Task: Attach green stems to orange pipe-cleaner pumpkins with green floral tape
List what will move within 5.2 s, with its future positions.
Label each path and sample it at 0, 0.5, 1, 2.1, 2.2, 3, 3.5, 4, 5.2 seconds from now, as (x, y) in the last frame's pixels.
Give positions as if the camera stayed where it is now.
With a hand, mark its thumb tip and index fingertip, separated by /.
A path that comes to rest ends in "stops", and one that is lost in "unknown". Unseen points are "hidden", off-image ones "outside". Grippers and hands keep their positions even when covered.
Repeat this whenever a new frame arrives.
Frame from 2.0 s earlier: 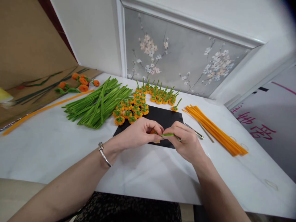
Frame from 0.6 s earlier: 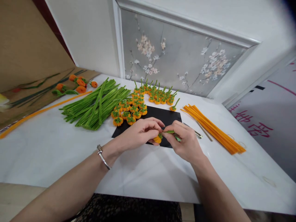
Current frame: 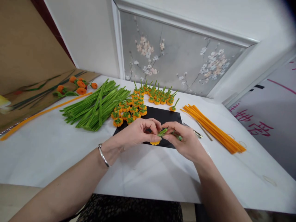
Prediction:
orange pipe-cleaner pumpkin with green stem: (155, 141) (155, 143) (154, 143) (154, 142) (155, 144) (151, 130) (154, 141) (153, 139) (151, 137)
left hand: (162, 140)/(157, 140) (165, 140)/(159, 141) (162, 137)/(158, 141) (164, 133)/(156, 140) (165, 136)/(161, 144) (162, 134)/(161, 136) (165, 136)/(166, 141) (164, 136)/(161, 128) (165, 135)/(159, 132)
right hand: (165, 135)/(162, 129) (164, 132)/(161, 136) (166, 132)/(159, 127) (162, 134)/(162, 129) (163, 135)/(160, 131) (166, 130)/(164, 133) (168, 131)/(162, 134) (167, 133)/(161, 123) (168, 131)/(159, 132)

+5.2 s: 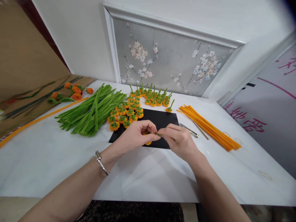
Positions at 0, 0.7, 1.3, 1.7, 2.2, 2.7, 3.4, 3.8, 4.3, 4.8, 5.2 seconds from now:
orange pipe-cleaner pumpkin with green stem: (148, 140) (147, 139) (148, 141) (149, 142) (150, 144) (151, 143) (151, 147) (149, 143) (148, 147) (148, 143) (146, 149)
green floral tape roll: hidden (173, 137) (173, 136) (173, 136) (174, 136) (174, 136) (175, 138) hidden hidden hidden (174, 129)
left hand: (160, 137)/(155, 135) (156, 129)/(153, 134) (156, 132)/(154, 137) (157, 136)/(154, 142) (156, 135)/(154, 143) (159, 139)/(156, 143) (158, 137)/(163, 122) (158, 139)/(160, 127) (157, 140)/(163, 127) (156, 136)/(155, 138) (153, 144)/(152, 147)
right hand: (164, 133)/(156, 135) (161, 132)/(157, 124) (161, 130)/(157, 132) (160, 133)/(160, 139) (157, 136)/(157, 133) (160, 132)/(160, 135) (162, 133)/(157, 137) (162, 132)/(156, 137) (160, 133)/(155, 137) (159, 133)/(155, 135) (158, 138)/(153, 141)

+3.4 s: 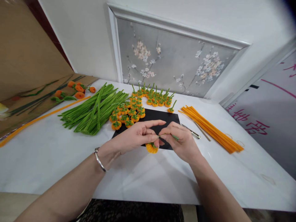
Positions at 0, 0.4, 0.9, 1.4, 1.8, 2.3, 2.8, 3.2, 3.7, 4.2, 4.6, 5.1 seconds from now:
green floral tape roll: (177, 138) hidden hidden hidden (176, 129) hidden hidden hidden hidden hidden hidden (177, 130)
left hand: (160, 137)/(165, 122) (159, 139)/(161, 127) (158, 140)/(164, 127) (157, 136)/(156, 138) (154, 144)/(153, 146) (158, 140)/(161, 133) (157, 139)/(163, 126) (159, 141)/(165, 129) (158, 139)/(161, 126) (159, 144)/(164, 130) (159, 138)/(163, 131) (157, 144)/(162, 131)

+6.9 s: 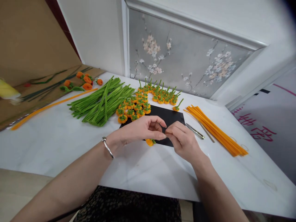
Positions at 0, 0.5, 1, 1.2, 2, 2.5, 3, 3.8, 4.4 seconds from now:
orange pipe-cleaner pumpkin with green stem: (151, 142) (150, 142) (150, 142) (151, 140) (149, 143) (150, 142) (151, 146) (152, 142) (159, 145)
left hand: (167, 137)/(167, 129) (162, 138)/(164, 132) (165, 135)/(163, 134) (164, 139)/(162, 131) (163, 138)/(165, 133) (164, 140)/(165, 135) (165, 140)/(164, 132) (165, 138)/(164, 129) (164, 131)/(161, 128)
right hand: (168, 133)/(166, 138) (168, 134)/(163, 139) (169, 132)/(165, 138) (168, 132)/(166, 138) (167, 133)/(164, 139) (166, 134)/(166, 140) (167, 134)/(164, 140) (166, 132)/(165, 134) (181, 121)/(180, 117)

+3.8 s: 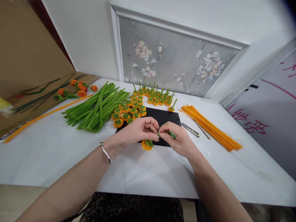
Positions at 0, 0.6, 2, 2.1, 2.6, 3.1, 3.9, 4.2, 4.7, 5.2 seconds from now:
orange pipe-cleaner pumpkin with green stem: (148, 144) (155, 147) (160, 150) (160, 152) (160, 150) (151, 143) (151, 141) (150, 140) (151, 147) (150, 143)
small metal snips: (191, 129) (191, 129) (167, 140) (167, 139) (166, 137) (178, 123) (188, 129) stops
left hand: (160, 139)/(159, 131) (159, 133)/(157, 130) (162, 135)/(160, 126) (162, 137)/(161, 127) (162, 135)/(160, 126) (159, 130)/(157, 122) (160, 132)/(159, 118) (159, 131)/(158, 120) (162, 136)/(164, 124) (162, 135)/(162, 121)
right hand: (161, 134)/(160, 135) (175, 122)/(175, 117) (168, 142)/(161, 148) (167, 141)/(161, 149) (168, 138)/(160, 142) (180, 123)/(180, 124) (157, 125)/(158, 131) (157, 125)/(157, 130) (160, 129)/(160, 135) (160, 127)/(161, 133)

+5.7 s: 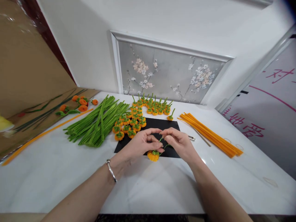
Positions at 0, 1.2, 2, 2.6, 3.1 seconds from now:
orange pipe-cleaner pumpkin with green stem: (154, 155) (158, 155) (155, 149) (104, 142) (112, 140)
left hand: (164, 144)/(163, 133) (164, 147)/(164, 133) (161, 141)/(161, 133) (104, 135)/(103, 134) (113, 136)/(114, 138)
right hand: (165, 137)/(161, 136) (167, 133)/(160, 136) (167, 133)/(161, 130) (161, 142)/(155, 142) (161, 144)/(155, 144)

